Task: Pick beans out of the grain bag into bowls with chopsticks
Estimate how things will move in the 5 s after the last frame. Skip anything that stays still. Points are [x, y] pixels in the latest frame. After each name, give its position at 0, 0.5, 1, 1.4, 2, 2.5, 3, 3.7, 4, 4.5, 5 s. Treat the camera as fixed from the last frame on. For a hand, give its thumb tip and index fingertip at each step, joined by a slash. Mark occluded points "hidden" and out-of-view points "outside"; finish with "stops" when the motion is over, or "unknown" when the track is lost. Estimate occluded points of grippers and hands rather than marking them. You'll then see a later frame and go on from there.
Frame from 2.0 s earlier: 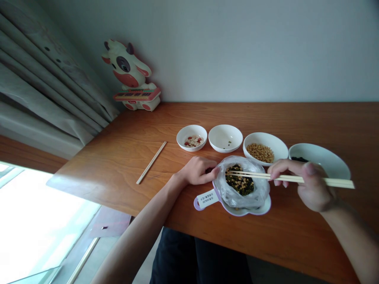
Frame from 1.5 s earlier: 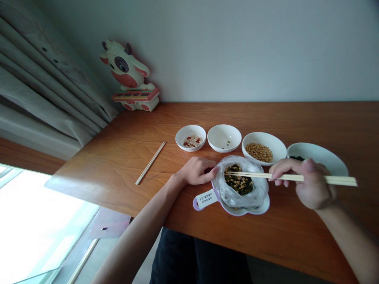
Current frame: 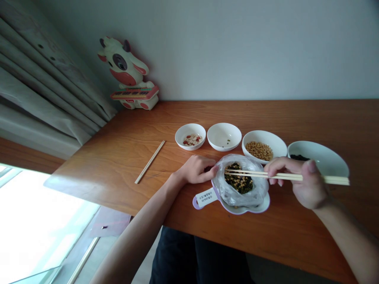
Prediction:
pair of wooden chopsticks: [288, 176] [287, 178] [292, 180] [294, 180] [311, 161] [312, 159] [296, 181] [289, 178] stops
right hand: [315, 162]/[272, 180] [311, 163]/[271, 182] [300, 166]/[273, 182] [307, 163]/[277, 182] outside/[324, 165] outside/[320, 168] [322, 164]/[279, 184] [315, 165]/[272, 182] [308, 165]/[270, 182] [316, 164]/[273, 182] [306, 162]/[270, 181]

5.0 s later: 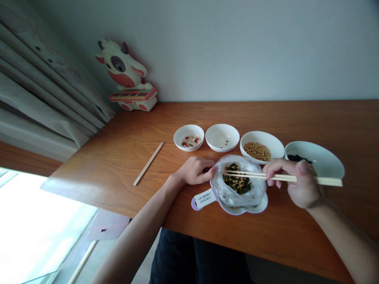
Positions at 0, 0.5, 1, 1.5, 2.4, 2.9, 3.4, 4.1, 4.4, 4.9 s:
pair of wooden chopsticks: [284, 177] [283, 176] [284, 176] [285, 176] [287, 177] [287, 177] [297, 172] [307, 157] [310, 153] [300, 166]
right hand: [302, 162]/[268, 181] [300, 161]/[269, 180] [297, 158]/[270, 178] [300, 159]/[270, 179] [307, 161]/[271, 181] [302, 160]/[272, 180] [333, 149]/[289, 175] outside/[318, 160] outside/[322, 156] outside/[318, 169]

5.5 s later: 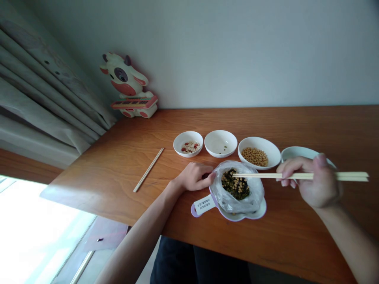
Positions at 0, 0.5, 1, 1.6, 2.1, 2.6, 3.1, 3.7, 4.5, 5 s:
pair of wooden chopsticks: [300, 176] [292, 175] [300, 177] [290, 177] [286, 177] [288, 179] [286, 178] [292, 179] [304, 172] [308, 176]
right hand: [317, 155]/[284, 179] [312, 156]/[282, 177] [325, 157]/[286, 180] [314, 161]/[278, 180] [309, 162]/[274, 181] [310, 163]/[276, 182] [310, 162]/[274, 181] [319, 160]/[281, 182] [377, 181]/[306, 178] [343, 182]/[295, 173]

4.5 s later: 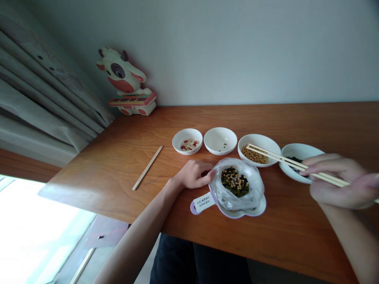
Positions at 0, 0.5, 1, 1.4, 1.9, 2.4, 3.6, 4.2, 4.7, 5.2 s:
pair of wooden chopsticks: [305, 169] [309, 173] [309, 173] [302, 167] [286, 175] [285, 178] [283, 183] [281, 180] [288, 203] [290, 199]
right hand: outside/[307, 175] [346, 179]/[296, 170] [362, 169]/[301, 173] outside/[320, 171] [313, 157]/[274, 177] [305, 167]/[271, 181] [295, 173]/[268, 184] [300, 168]/[270, 183] [314, 197]/[280, 198] unknown

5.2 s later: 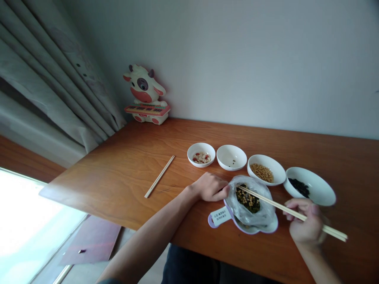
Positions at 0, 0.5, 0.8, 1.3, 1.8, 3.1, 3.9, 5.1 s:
pair of wooden chopsticks: [296, 217] [298, 213] [294, 211] [296, 215] [293, 223] [279, 223] [283, 228] [314, 241]

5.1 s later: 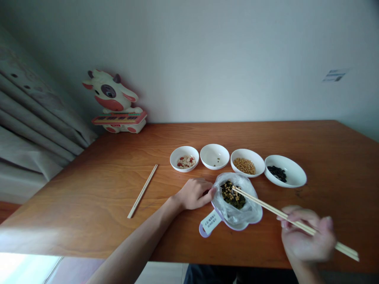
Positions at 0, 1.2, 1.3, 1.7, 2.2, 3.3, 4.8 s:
pair of wooden chopsticks: [294, 222] [283, 213] [278, 214] [280, 215] [274, 214] [270, 212] [264, 199]
right hand: [329, 223]/[292, 223] [322, 217]/[277, 215] [315, 218]/[273, 215] [314, 219]/[275, 218] [291, 210]/[268, 215] [276, 204]/[259, 210] [273, 187]/[262, 201]

